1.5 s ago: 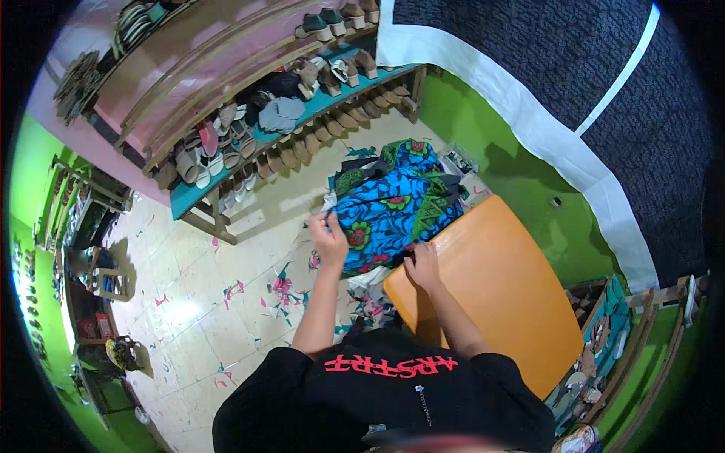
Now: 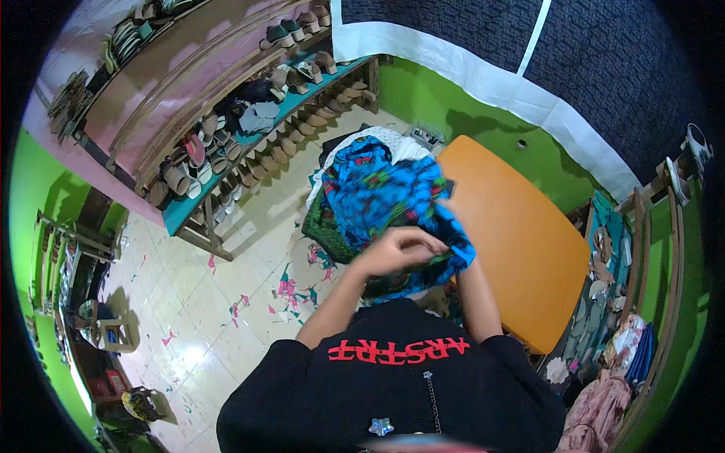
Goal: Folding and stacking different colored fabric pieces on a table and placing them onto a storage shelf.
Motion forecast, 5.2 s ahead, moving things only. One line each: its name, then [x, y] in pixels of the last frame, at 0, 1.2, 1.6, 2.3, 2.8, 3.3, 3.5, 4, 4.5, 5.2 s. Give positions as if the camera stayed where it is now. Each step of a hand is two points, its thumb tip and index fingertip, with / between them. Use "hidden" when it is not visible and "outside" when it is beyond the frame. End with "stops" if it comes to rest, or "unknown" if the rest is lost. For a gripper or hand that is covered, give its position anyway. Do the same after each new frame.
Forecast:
blue floral fabric with green border: [385, 210] [471, 203] [542, 191] [529, 230] [527, 235] [517, 217] [507, 223] [512, 232] [493, 211] [493, 219]
left hand: [431, 255]/[435, 253] [416, 183]/[406, 182] [558, 212]/[565, 185] [501, 245]/[499, 241] [455, 178]/[455, 182] [498, 224]/[499, 208] [479, 262]/[485, 251] [448, 201]/[442, 188] [488, 255]/[492, 260] [481, 255]/[476, 255]
right hand: [461, 187]/[453, 183] [507, 259]/[519, 241] [520, 255]/[524, 250] [524, 258]/[521, 259] [585, 278]/[576, 278] [522, 243]/[540, 248] [513, 254]/[524, 261] [577, 322]/[572, 320] [476, 272]/[485, 270] [502, 286]/[519, 283]

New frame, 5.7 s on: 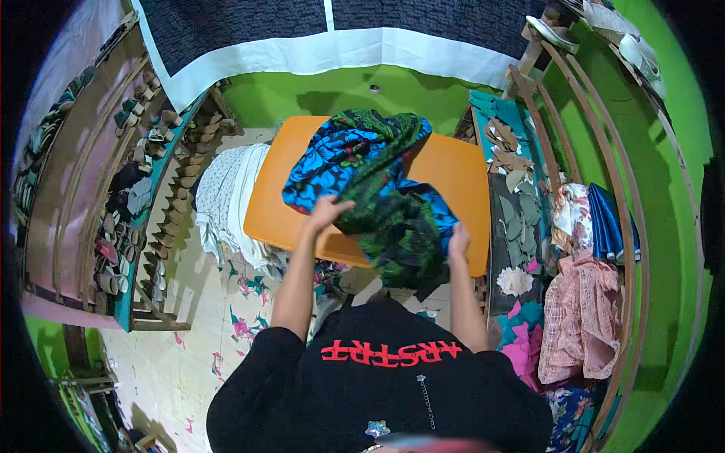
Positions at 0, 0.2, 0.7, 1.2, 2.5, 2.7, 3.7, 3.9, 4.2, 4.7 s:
blue floral fabric with green border: [372, 187] [388, 198] [358, 216] [352, 224] [321, 222] [329, 230] [325, 206] [336, 163] [343, 188] [340, 189]
left hand: [354, 206]/[347, 204] [270, 163]/[283, 161] [282, 225]/[286, 226] [293, 256]/[290, 255] [260, 235]/[260, 231] [258, 220]/[257, 215] [299, 156]/[299, 146] [277, 119]/[294, 111] [296, 177]/[298, 186] [247, 160]/[253, 159]
right hand: [457, 223]/[454, 223] [507, 234]/[499, 232] [433, 286]/[437, 281] [399, 271]/[415, 246] [362, 234]/[368, 238] [389, 230]/[393, 234] [367, 216]/[352, 220] [420, 191]/[391, 186] [418, 200]/[393, 200] [456, 171]/[451, 167]

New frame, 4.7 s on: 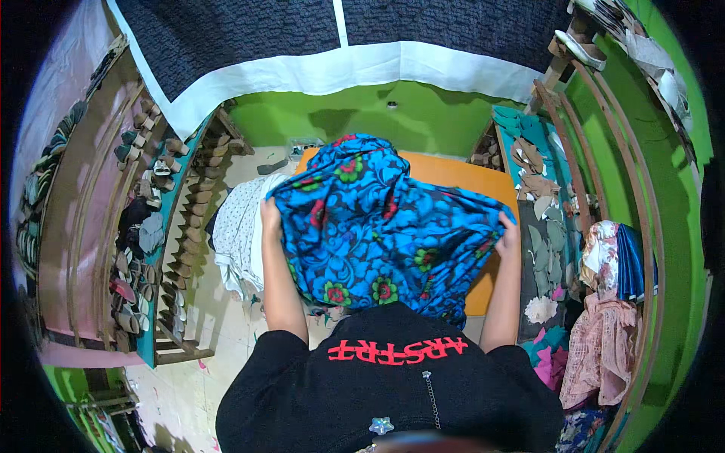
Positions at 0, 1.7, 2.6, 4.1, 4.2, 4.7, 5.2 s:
blue floral fabric with green border: [379, 232] [397, 244] [389, 252] [401, 217] [401, 217] [395, 221] [394, 223]
left hand: [272, 197]/[279, 194] [326, 239]/[323, 224] [293, 214]/[291, 210] [374, 260]/[353, 234] [374, 265]/[353, 238] [360, 200]/[340, 184] [317, 261]/[298, 248]
right hand: [499, 212]/[493, 206] [485, 270]/[490, 268] [500, 224]/[498, 228] [448, 241]/[475, 231] [436, 262]/[465, 250] [419, 211]/[438, 190] [449, 259]/[478, 246]

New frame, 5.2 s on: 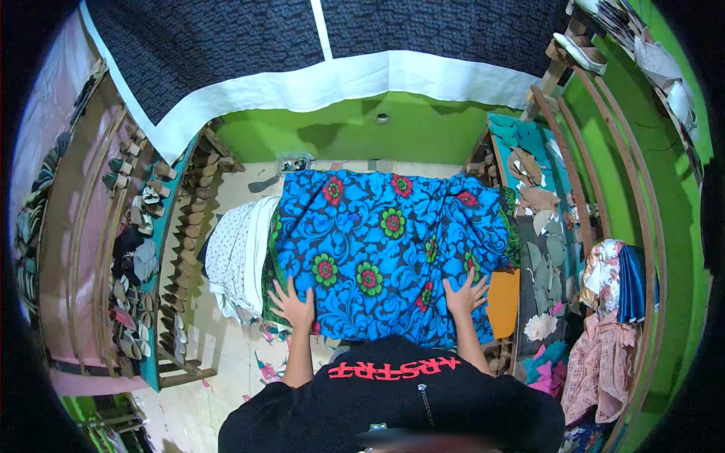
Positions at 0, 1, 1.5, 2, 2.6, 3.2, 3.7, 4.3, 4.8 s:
blue floral fabric with green border: [387, 251] [381, 262] [380, 273] [377, 289] [382, 292] [391, 273] [390, 244] [374, 249] [360, 267]
left hand: [310, 291]/[290, 279] [297, 308]/[269, 309] [306, 320]/[298, 318] [317, 354]/[325, 351] [349, 375]/[355, 368] [352, 316]/[349, 324] [361, 293]/[363, 299] [309, 295]/[314, 289] [235, 285]/[250, 274]
right hand: [445, 285]/[475, 270] [469, 274]/[485, 262] [456, 328]/[489, 330] [421, 350]/[426, 347] [376, 374]/[398, 354] [461, 301]/[472, 294] [434, 251]/[448, 234] [434, 192]/[437, 184] [448, 323]/[477, 312]

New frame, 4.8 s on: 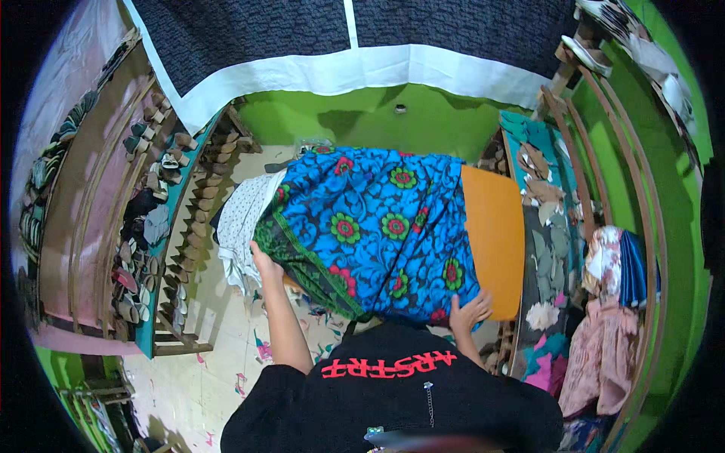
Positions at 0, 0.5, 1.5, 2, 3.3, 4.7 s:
blue floral fabric with green border: [374, 232] [375, 242] [379, 259] [378, 257] [397, 212] [360, 242]
left hand: [250, 241]/[266, 233] [298, 284]/[308, 287] [288, 281]/[289, 273] [375, 304]/[374, 285] [302, 214]/[314, 204] [321, 305]/[322, 302]
right hand: [454, 299]/[483, 291] [410, 329]/[420, 324] [435, 381]/[446, 377] [355, 326]/[369, 279] [428, 278]/[423, 260] [365, 318]/[361, 303]

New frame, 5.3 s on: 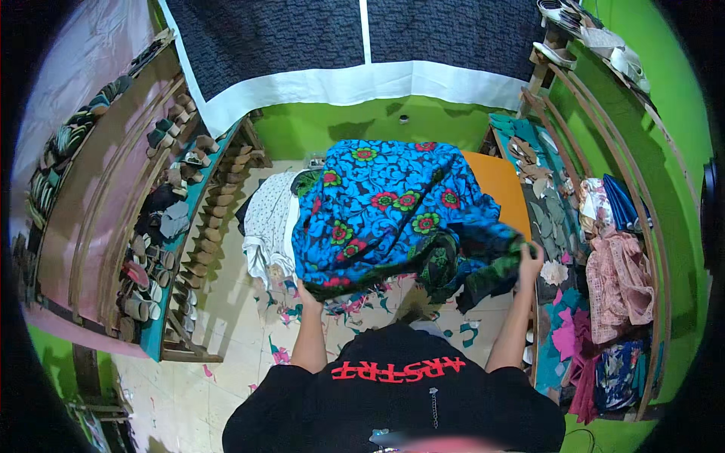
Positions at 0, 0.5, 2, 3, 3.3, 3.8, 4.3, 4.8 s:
blue floral fabric with green border: [397, 215] [399, 220] [390, 201] [393, 196] [398, 209] [402, 211] [390, 210] [390, 210]
left hand: [300, 275]/[314, 265] [307, 269]/[320, 269] [261, 249]/[270, 246] [310, 204]/[312, 197] [320, 211]/[331, 204] [352, 240]/[332, 219] [281, 214]/[291, 221] [307, 222]/[281, 211]
right hand: [523, 246]/[531, 243] [530, 263]/[533, 263] [485, 218]/[484, 203] [377, 186]/[363, 158] [375, 206]/[351, 187] [344, 222]/[345, 212] [410, 238]/[413, 225] [422, 218]/[425, 209]

